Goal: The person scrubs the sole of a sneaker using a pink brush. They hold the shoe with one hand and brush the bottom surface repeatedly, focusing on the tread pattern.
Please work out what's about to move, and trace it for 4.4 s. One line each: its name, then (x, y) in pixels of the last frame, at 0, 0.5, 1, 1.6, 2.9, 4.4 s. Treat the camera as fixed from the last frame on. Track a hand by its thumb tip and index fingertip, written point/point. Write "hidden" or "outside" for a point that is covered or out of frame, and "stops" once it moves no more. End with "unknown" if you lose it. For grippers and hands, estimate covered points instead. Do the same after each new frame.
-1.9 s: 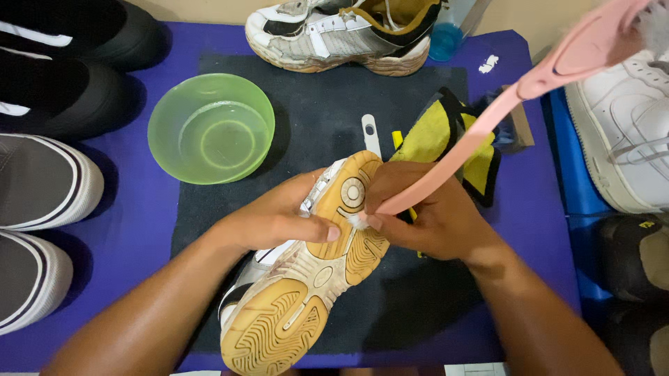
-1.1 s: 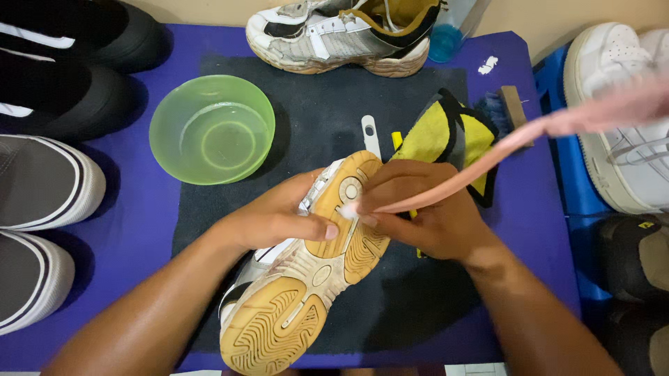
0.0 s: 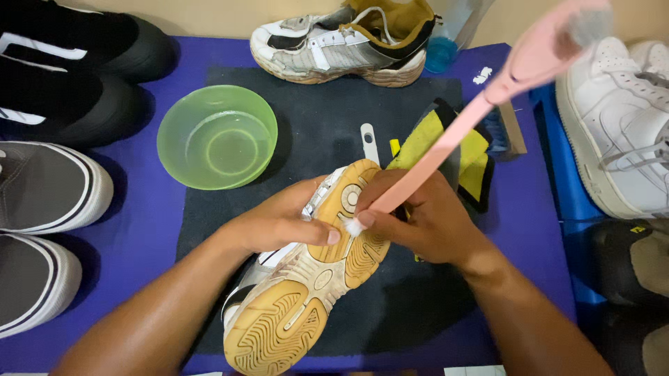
white sneaker with tan sole: (308, 269) (308, 269) (309, 271) (309, 270) (307, 272) (196, 163)
long pink brush: (473, 115) (487, 125) (487, 121) (497, 149) (499, 142) (381, 85)
left hand: (345, 260)/(368, 223) (342, 253)/(361, 216) (346, 259)/(365, 223) (348, 259)/(366, 221) (347, 260)/(369, 220) (250, 229)/(175, 176)
right hand: (357, 219)/(355, 214) (353, 216)/(351, 213) (357, 216)/(357, 207) (357, 210)/(357, 197) (357, 210)/(355, 201) (360, 180)/(398, 185)

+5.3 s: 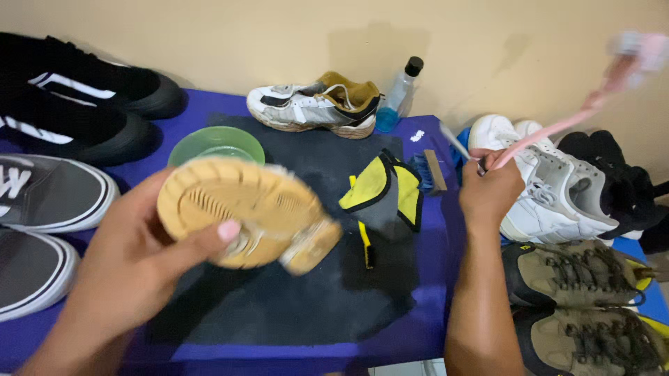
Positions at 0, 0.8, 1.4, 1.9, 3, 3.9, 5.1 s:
white sneaker with tan sole: (249, 214) (311, 181) (317, 191) (324, 183) (308, 176) (339, 181) (343, 180)
long pink brush: (570, 120) (458, 108) (434, 114) (422, 118) (407, 137) (424, 121) (429, 172)
flat white plastic tool: (458, 144) (424, 141) stops
yellow and gray cloth: (387, 190) (387, 190) (387, 190) (377, 201) (450, 236) stops
small yellow brush: (366, 242) (366, 242) (366, 242) (366, 242) (374, 212) hidden hidden
left hand: (237, 233)/(231, 183) (278, 204)/(266, 179) (277, 238)/(277, 183) (294, 239)/(260, 172) (292, 238)/(242, 174) (311, 227)/(318, 152) (310, 231)/(304, 158)
right hand: (477, 163)/(485, 174) (382, 166)/(409, 179) (387, 160)/(395, 177) (388, 191)/(413, 185) (383, 215)/(392, 213) (371, 168)/(365, 195) (349, 190)/(345, 194)

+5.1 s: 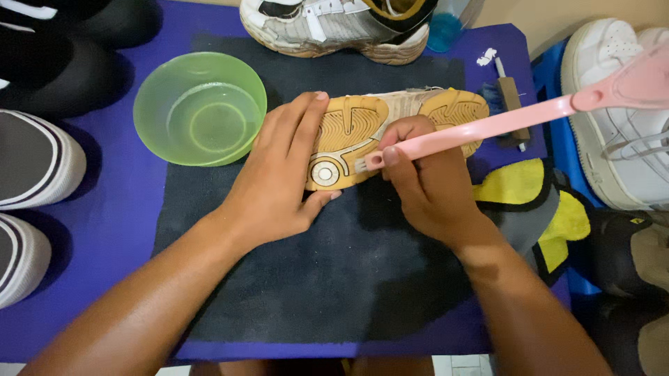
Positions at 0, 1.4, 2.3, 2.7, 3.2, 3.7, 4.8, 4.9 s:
long pink brush: (523, 118) (549, 153) (540, 193) (552, 167) (545, 172) (558, 180) (536, 192) (530, 198)
left hand: (334, 199)/(324, 100) (335, 197)/(324, 108) (335, 199)/(322, 109) (334, 197)/(322, 109) (336, 194)/(324, 110) stops
right hand: (390, 147)/(383, 152) (404, 127)/(420, 141) (390, 144)/(411, 143) (398, 135)/(413, 142) (385, 140)/(403, 147) (383, 138)/(400, 146) (381, 148)/(399, 147) (366, 159)/(380, 160)

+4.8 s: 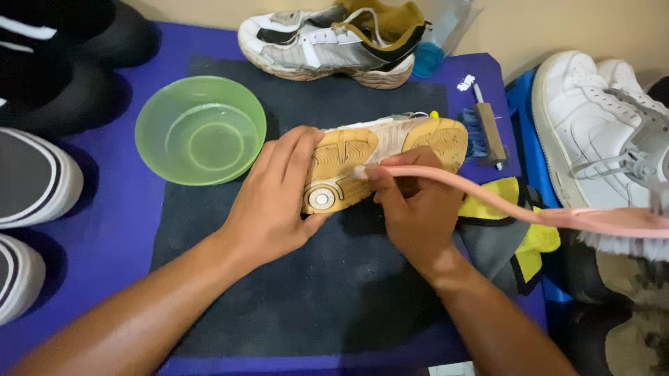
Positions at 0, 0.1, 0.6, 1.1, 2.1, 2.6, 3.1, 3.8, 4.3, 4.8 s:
long pink brush: (512, 210) (507, 215) (512, 204) (503, 212) (489, 118) (494, 110) (500, 121) (497, 125) (501, 125) (515, 114)
left hand: (324, 212)/(321, 136) (327, 211)/(322, 136) (325, 211)/(321, 134) (329, 208)/(322, 136) (324, 205)/(321, 123) (323, 208)/(321, 126) (324, 205)/(320, 125) (325, 205)/(321, 125) (326, 205)/(320, 125) (340, 179)/(325, 140)
right hand: (372, 168)/(389, 166) (359, 177)/(371, 178) (361, 171)/(371, 174) (350, 182)/(362, 177) (395, 161)/(406, 137) (392, 154)/(422, 132) (385, 162)/(397, 146) (377, 165)/(388, 150) (380, 160)/(389, 146) (398, 162)/(407, 159)

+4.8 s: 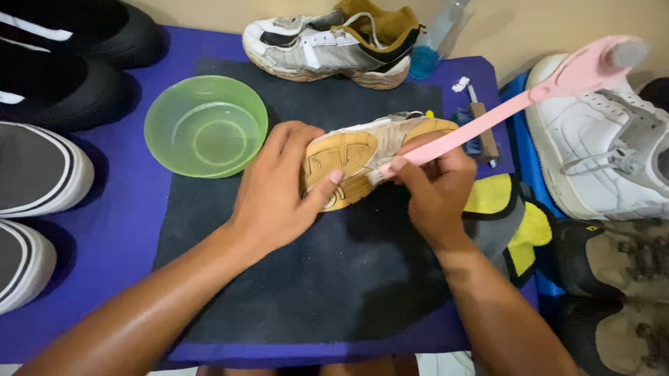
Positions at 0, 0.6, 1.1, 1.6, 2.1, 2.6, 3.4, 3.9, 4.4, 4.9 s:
white sneaker with tan sole: (376, 155) (378, 158) (386, 140) (384, 139) (383, 164) (380, 166) (380, 162) (379, 162) (383, 164) (384, 160)
long pink brush: (504, 111) (506, 130) (521, 122) (524, 115) (524, 164) (502, 127) (505, 141) (505, 159) (508, 186) (511, 174)
left hand: (336, 172)/(323, 135) (347, 148)/(335, 150) (361, 181)/(349, 158) (352, 179)/(327, 162) (348, 159)/(325, 151) (337, 152)/(325, 129) (339, 152)/(327, 133) (342, 155)/(328, 133) (342, 154)/(329, 134) (335, 146)/(329, 126)
right hand: (393, 157)/(402, 154) (393, 164)/(402, 162) (427, 166)/(430, 163) (423, 168)/(424, 164) (409, 176)/(410, 182) (393, 168)/(400, 169) (385, 160)/(395, 160) (382, 165)/(395, 165) (373, 176)/(393, 167) (368, 172)/(385, 164)

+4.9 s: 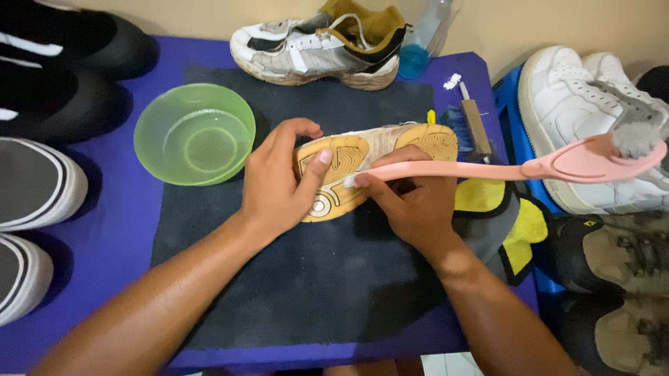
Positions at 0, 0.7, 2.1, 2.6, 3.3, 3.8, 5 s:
long pink brush: (502, 171) (499, 176) (494, 151) (490, 149) (502, 112) (484, 161) (477, 183)
left hand: (323, 150)/(317, 130) (323, 148)/(314, 129) (324, 151)/(316, 130) (323, 151)/(315, 131) (323, 151)/(317, 130) (313, 151)/(316, 130) (308, 152)/(318, 133)
right hand: (359, 174)/(375, 166) (352, 179)/(363, 168) (356, 186)/(351, 179) (350, 194)/(346, 186) (378, 165)/(372, 167) (348, 196)/(346, 187) (344, 219)/(355, 209)

